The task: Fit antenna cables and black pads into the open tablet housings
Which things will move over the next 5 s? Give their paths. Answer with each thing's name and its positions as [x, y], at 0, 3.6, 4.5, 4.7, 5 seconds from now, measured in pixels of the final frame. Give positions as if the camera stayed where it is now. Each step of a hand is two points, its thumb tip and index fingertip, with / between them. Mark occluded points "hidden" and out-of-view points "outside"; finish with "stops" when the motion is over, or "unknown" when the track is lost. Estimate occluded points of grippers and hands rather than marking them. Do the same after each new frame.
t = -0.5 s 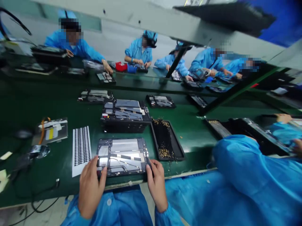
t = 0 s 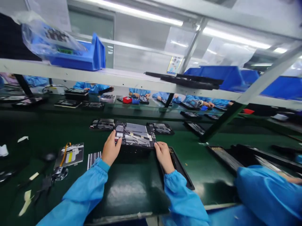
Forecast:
open tablet housing: [134, 134] [101, 114] stops
open tablet housing: [161, 128] [141, 126] [136, 176] [137, 186] [140, 183]
left hand: [121, 139]/[117, 131] [124, 124]/[124, 125] [109, 202]/[108, 183] [108, 216]/[108, 195] [89, 198]/[94, 180]
right hand: [155, 142]/[152, 145] [144, 119]/[146, 118] [162, 184]/[160, 179] [159, 191]/[160, 185] [106, 191]/[105, 190]

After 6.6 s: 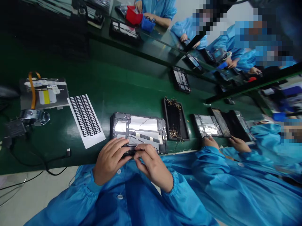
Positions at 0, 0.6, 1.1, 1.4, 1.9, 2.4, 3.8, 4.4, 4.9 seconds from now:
left hand: [128, 156]/[130, 150] [133, 153]/[133, 151] [132, 154]/[134, 154] [132, 153]/[134, 154] [135, 153]/[135, 154] [134, 153]/[135, 154] [90, 144]/[86, 129] [150, 157]/[154, 152] [155, 153]/[155, 152]
right hand: [137, 157]/[134, 158] [138, 155]/[136, 157] [137, 155]/[135, 155] [138, 154]/[135, 155] [141, 155]/[140, 152] [141, 155]/[139, 154] [89, 135]/[90, 135] [169, 158]/[166, 158] [161, 152]/[158, 152]

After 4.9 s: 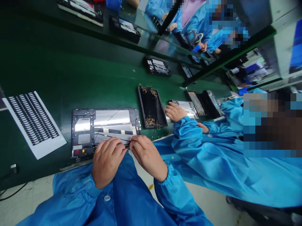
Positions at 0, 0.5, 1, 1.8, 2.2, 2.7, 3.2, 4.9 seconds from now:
open tablet housing: [106, 131] [106, 131] [106, 131] [106, 132] [105, 132] [105, 132] [104, 131] [66, 60]
open tablet housing: [157, 66] [157, 66] [157, 66] [157, 66] [157, 66] [157, 66] [157, 66] [124, 58]
left hand: [125, 149]/[125, 149] [127, 149]/[127, 148] [128, 147]/[128, 148] [126, 147]/[129, 148] [126, 147]/[128, 149] [125, 150]/[130, 147] [82, 150]/[65, 133] [114, 55]/[109, 53]
right hand: [131, 147]/[129, 148] [130, 148]/[127, 145] [135, 148]/[132, 146] [135, 147]/[132, 147] [134, 147]/[132, 147] [135, 154]/[132, 145] [133, 155]/[133, 143] [137, 61]/[139, 62]

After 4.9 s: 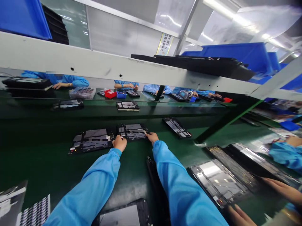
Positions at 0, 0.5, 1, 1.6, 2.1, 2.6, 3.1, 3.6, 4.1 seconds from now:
open tablet housing: [93, 141] [93, 141] [93, 141] [83, 145] [104, 179] stops
open tablet housing: [134, 131] [122, 209] outside outside outside outside outside outside outside
left hand: [126, 134]/[122, 132] outside outside [58, 154]/[54, 152] outside/[60, 202] outside outside outside outside
right hand: [145, 130]/[148, 129] [161, 222]/[161, 196] outside [95, 144]/[98, 142] [125, 188]/[124, 176] outside outside outside outside

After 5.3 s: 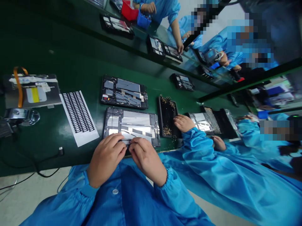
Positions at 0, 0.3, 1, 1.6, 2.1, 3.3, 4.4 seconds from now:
left hand: [124, 147]/[126, 149] [125, 145]/[126, 148] [122, 147]/[127, 147] [125, 148]/[126, 149] [125, 147]/[126, 149] [125, 149]/[129, 147] [86, 142]/[85, 129]
right hand: [131, 149]/[129, 150] [131, 149]/[128, 150] [130, 148]/[128, 150] [130, 148]/[128, 148] [132, 149]/[130, 147] [133, 154]/[129, 147] [85, 130]/[88, 130]

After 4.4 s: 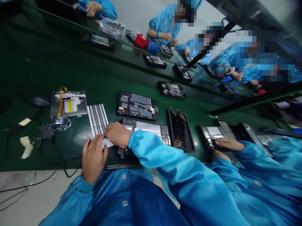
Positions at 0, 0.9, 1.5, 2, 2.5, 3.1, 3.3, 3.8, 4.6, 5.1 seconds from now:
open tablet housing: [145, 133] [141, 136] stops
left hand: [105, 146]/[105, 134] [159, 155]/[159, 155] [161, 155]/[161, 156] [161, 154]/[161, 155] [162, 154]/[162, 154] [162, 154]/[162, 155] [162, 154]/[162, 155] [161, 154]/[162, 155] [158, 158]/[163, 155] [129, 145]/[122, 129]
right hand: [105, 135]/[106, 136] [166, 155]/[163, 156] [164, 155]/[161, 154] [167, 155]/[164, 154] [169, 156]/[167, 154] [168, 157]/[166, 155] [169, 156]/[165, 154] [168, 156]/[165, 155] [166, 158]/[165, 153] [170, 151]/[170, 141]

